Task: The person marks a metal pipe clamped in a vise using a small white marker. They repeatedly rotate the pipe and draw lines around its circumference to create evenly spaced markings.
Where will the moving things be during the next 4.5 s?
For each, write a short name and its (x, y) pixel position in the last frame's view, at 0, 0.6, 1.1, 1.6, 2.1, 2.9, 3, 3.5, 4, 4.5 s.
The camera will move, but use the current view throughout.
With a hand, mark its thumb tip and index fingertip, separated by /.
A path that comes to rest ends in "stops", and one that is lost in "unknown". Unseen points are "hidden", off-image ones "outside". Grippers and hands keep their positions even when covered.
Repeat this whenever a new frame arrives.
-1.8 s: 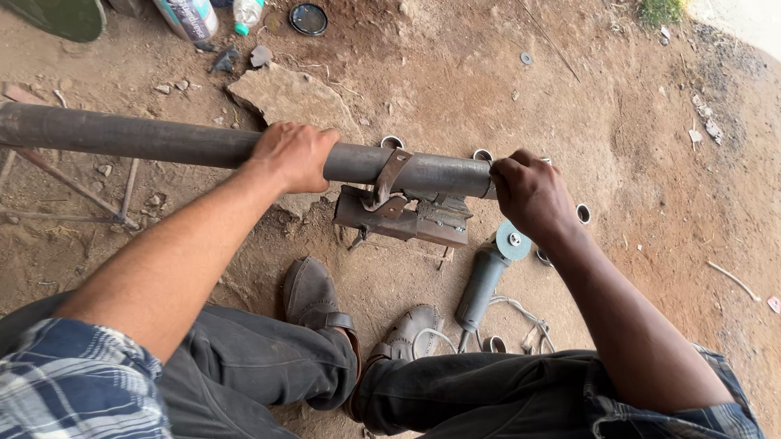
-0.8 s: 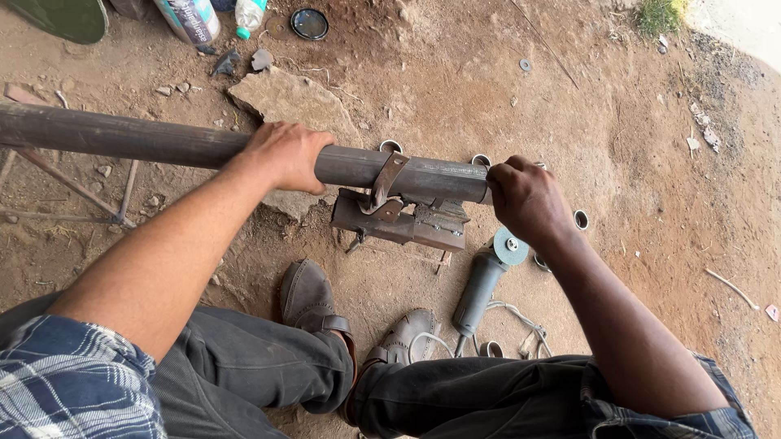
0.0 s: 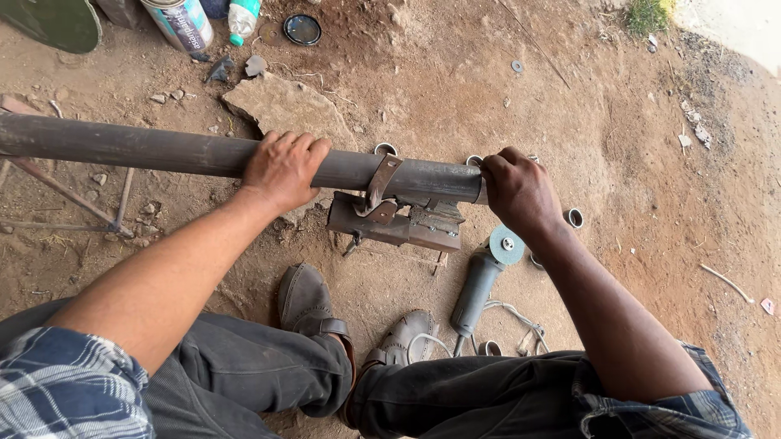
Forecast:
left hand: (318, 192)/(322, 142) (318, 201)/(323, 152) (312, 193)/(325, 144) (303, 186)/(318, 150) (307, 192)/(321, 149) (317, 168)/(335, 132) (319, 194)/(329, 139) (317, 194)/(327, 144) (320, 198)/(327, 144) (313, 198)/(324, 142)
right hand: (481, 170)/(485, 171) (481, 173)/(483, 173) (483, 171)/(483, 172) (482, 169)/(485, 169) (482, 170)/(483, 169) (485, 168)/(485, 169) (483, 168)/(483, 167) (480, 172)/(480, 167) (486, 170)/(485, 167) (451, 242)/(451, 242)

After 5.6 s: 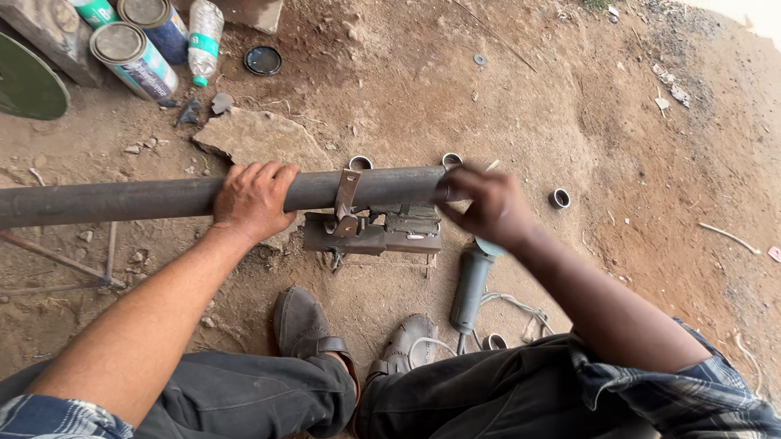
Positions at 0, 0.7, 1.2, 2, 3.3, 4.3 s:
right hand: (436, 201)/(439, 192) (443, 204)/(443, 157) stops

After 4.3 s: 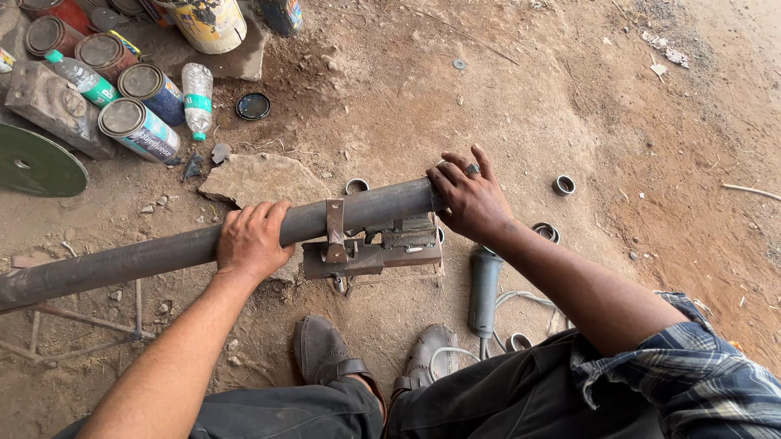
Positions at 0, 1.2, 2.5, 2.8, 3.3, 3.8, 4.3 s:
brown metal guide ring: (437, 193) (436, 201) (412, 210) (419, 205) (401, 214) stops
left hand: (291, 246)/(285, 203) (294, 253)/(287, 221) (289, 250)/(286, 220) (292, 253)/(287, 219) (282, 253)/(295, 185) (329, 297)/(328, 225) (393, 324)/(398, 270)
right hand: (436, 209)/(429, 168) (446, 217)/(438, 192) (420, 229)/(416, 203) (423, 236)/(416, 194) (437, 292)/(407, 244) (438, 340)/(408, 291) (433, 357)/(398, 304)

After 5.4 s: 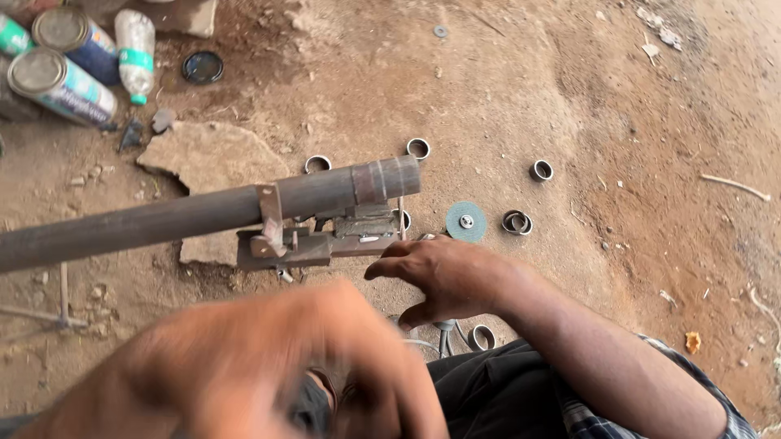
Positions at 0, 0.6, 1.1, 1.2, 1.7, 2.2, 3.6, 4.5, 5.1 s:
brown metal guide ring: (364, 184) (364, 184) (364, 184) (364, 184) (364, 184) (364, 184) (383, 191) (375, 184) (374, 183)
left hand: (388, 346)/(405, 315) (348, 207)/(367, 147) (325, 206)/(335, 165) (339, 201)/(344, 161) (352, 204)/(352, 153) (326, 212)/(333, 164) (385, 220)/(368, 180) (384, 213)/(372, 165) (386, 209)/(374, 172)
right hand: (404, 332)/(366, 270) (349, 336)/(328, 311) unknown

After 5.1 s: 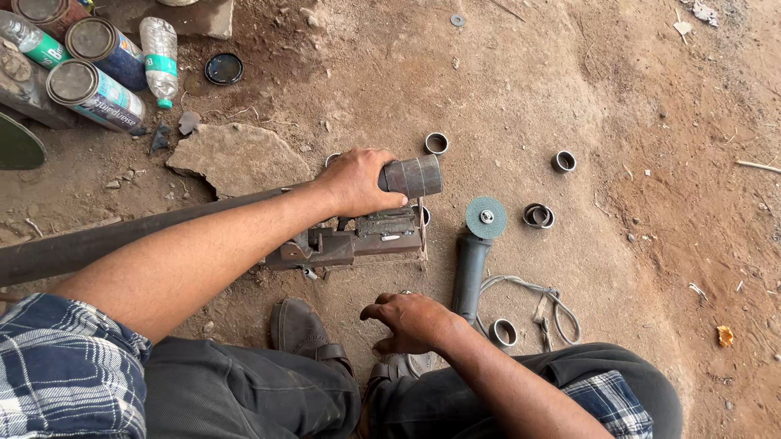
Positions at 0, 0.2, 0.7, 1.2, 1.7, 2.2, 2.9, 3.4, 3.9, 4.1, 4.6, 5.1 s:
brown metal guide ring: (387, 180) (388, 182) (389, 179) (397, 180) (398, 179) stops
right hand: (377, 354)/(362, 316) (375, 354)/(361, 316) (372, 356)/(360, 317) (421, 250)/(431, 227) (437, 226)/(460, 185) (422, 233)/(453, 179) (428, 226)/(462, 174) stops

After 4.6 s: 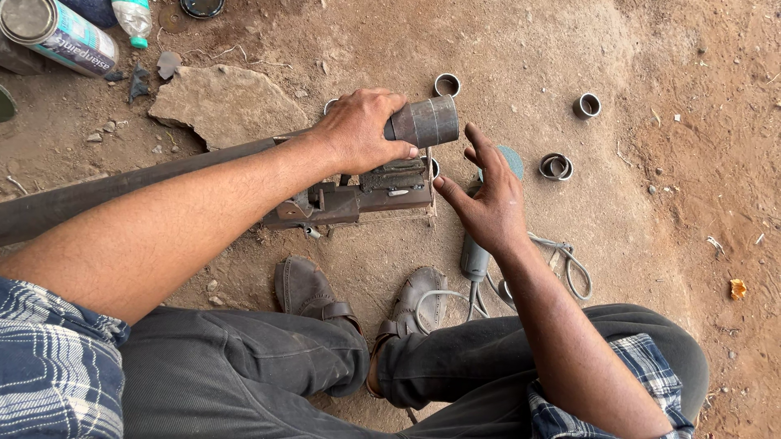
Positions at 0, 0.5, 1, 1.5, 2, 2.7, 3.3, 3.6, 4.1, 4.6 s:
long grey metal pipe: (228, 167) (228, 167) (228, 167) (228, 167) (228, 167) (228, 167) (228, 167) (228, 167) (208, 182) (214, 176)
small white marker: (398, 193) (398, 193) (398, 193) (398, 193) (398, 193) (370, 220) (413, 225) (428, 204) (376, 112) (359, 123)
left hand: (415, 157)/(394, 119) (414, 159)/(396, 116) (414, 166)/(403, 107) (420, 99)/(414, 32) (383, 90)/(375, 32) (259, 169)/(259, 108) (240, 162)/(249, 90) (256, 154)/(248, 78) (274, 192)/(268, 134) (283, 190)/(285, 138)
right hand: (435, 184)/(473, 124) (434, 186)/(475, 126) (438, 186)/(477, 127) (420, 219)/(426, 203) (420, 214)/(421, 192) (386, 216)/(388, 210) (435, 191)/(432, 173) (475, 158)/(466, 144) (432, 114)/(425, 109) (422, 124)/(419, 117)

